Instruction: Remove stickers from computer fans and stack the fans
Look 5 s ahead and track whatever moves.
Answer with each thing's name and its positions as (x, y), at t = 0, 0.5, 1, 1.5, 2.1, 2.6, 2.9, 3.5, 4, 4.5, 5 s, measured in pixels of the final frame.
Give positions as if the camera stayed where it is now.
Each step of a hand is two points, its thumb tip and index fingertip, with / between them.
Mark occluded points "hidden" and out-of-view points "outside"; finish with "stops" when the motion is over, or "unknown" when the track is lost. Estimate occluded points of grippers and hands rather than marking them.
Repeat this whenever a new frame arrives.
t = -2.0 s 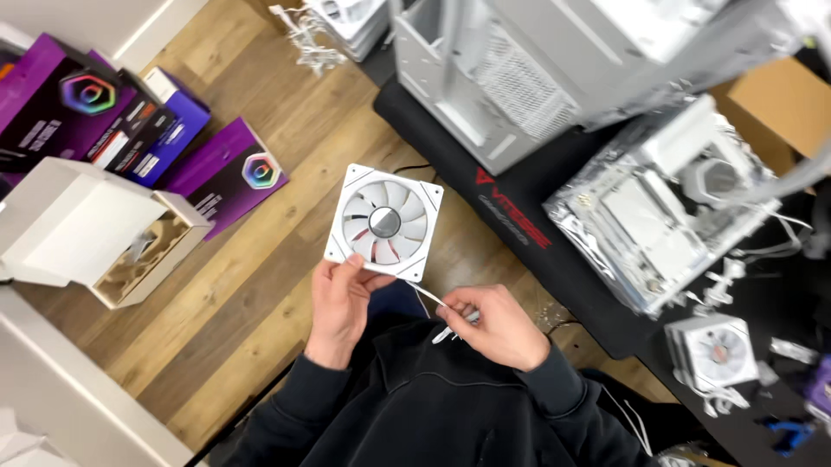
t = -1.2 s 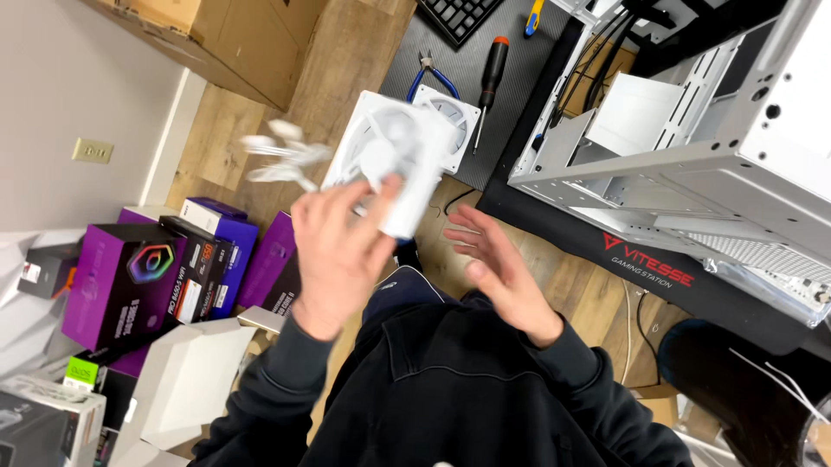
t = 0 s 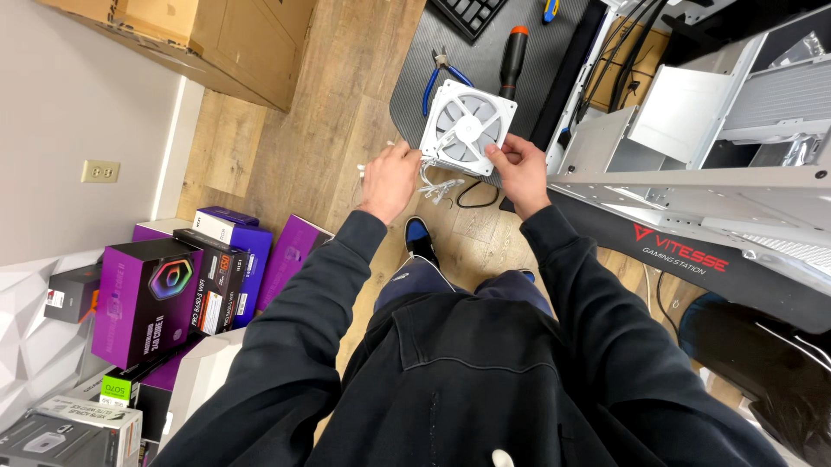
left hand: (418, 160)/(414, 162) (418, 163)/(410, 170) (426, 175)/(418, 153) (430, 169)/(422, 160) (429, 168)/(423, 157) (428, 173)/(423, 158) (422, 174)/(422, 163) (422, 173)/(422, 164) (429, 166)/(421, 153) (412, 261)/(407, 261) (582, 337)/(573, 330)
right hand: (481, 143)/(494, 134) (479, 146)/(496, 134) (503, 158)/(500, 146) (471, 175)/(481, 170) (473, 173)/(485, 175) (473, 175)/(482, 172) (476, 175)/(485, 178) (479, 171)/(484, 176) (477, 173)/(492, 152) (631, 336)/(633, 329) outside

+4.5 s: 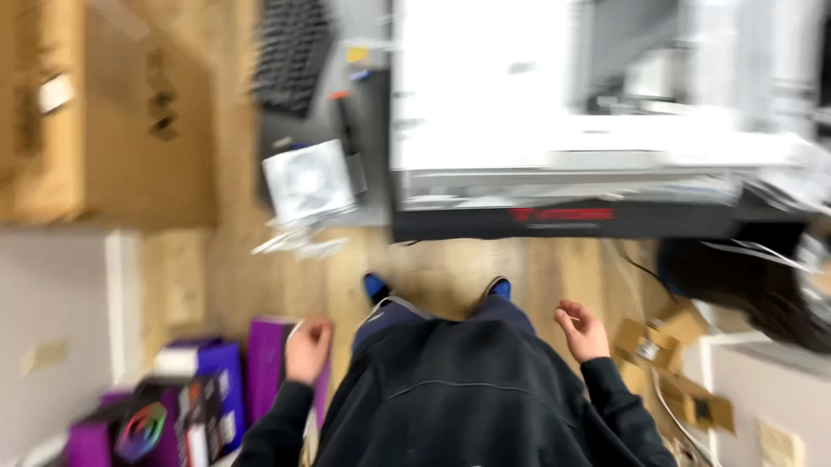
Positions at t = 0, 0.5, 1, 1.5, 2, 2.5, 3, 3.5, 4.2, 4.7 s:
white computer fan: hidden (799, 161) (799, 157) outside outside outside outside outside outside outside
left hand: (330, 321)/(330, 322) (508, 329)/(501, 326) (582, 376)/(577, 371) outside outside outside outside outside outside outside
right hand: (560, 308)/(564, 301) (790, 223)/(820, 212) (754, 165)/(821, 172) outside outside outside outside outside outside outside

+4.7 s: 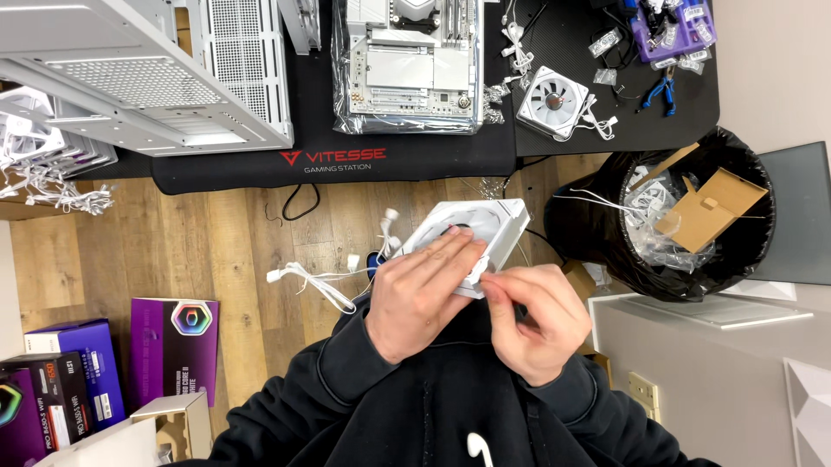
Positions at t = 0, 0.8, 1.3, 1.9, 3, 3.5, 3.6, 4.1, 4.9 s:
white computer fan: (470, 243) (478, 245) (479, 273) (476, 286) (459, 287) (452, 291) (451, 290) (434, 298) (432, 299)
left hand: (483, 292)/(480, 244) (481, 279)/(479, 245) (432, 288)/(454, 213) (466, 279)/(489, 265) (457, 279)/(478, 259) (447, 283)/(468, 262) (444, 284)/(465, 264) (419, 292)/(441, 272) (420, 292)/(443, 275)
right hand: (487, 280)/(488, 281) (553, 274)/(535, 256) (521, 302)/(513, 270) (476, 310)/(483, 277) (469, 307)/(477, 277) (460, 307)/(472, 286) (457, 307)/(470, 286) (436, 317)/(455, 297) (434, 318)/(453, 300)

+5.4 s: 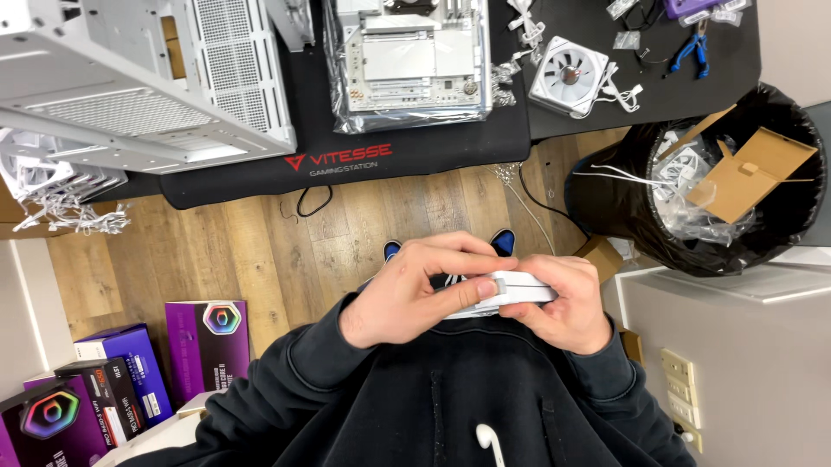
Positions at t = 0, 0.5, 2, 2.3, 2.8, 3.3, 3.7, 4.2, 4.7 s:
white computer fan: (497, 293) (711, 254) (792, 373) (808, 313) (648, 151) (530, 177) (525, 181) (535, 181) (536, 178)
left hand: (497, 288)/(515, 262) (741, 233)/(730, 237) outside/(825, 162) (811, 272)/(814, 237) (623, 133)/(632, 157) (484, 161)/(506, 183) (482, 166)/(502, 185) (492, 168)/(510, 185) (500, 164)/(512, 169)
right hand: (499, 306)/(511, 287) (688, 273)/(684, 257) outside/(797, 395) outside/(825, 320) (774, 197)/(780, 142) (633, 183)/(631, 162) (634, 190)/(625, 190) (652, 183)/(653, 168) (637, 177)/(629, 144)

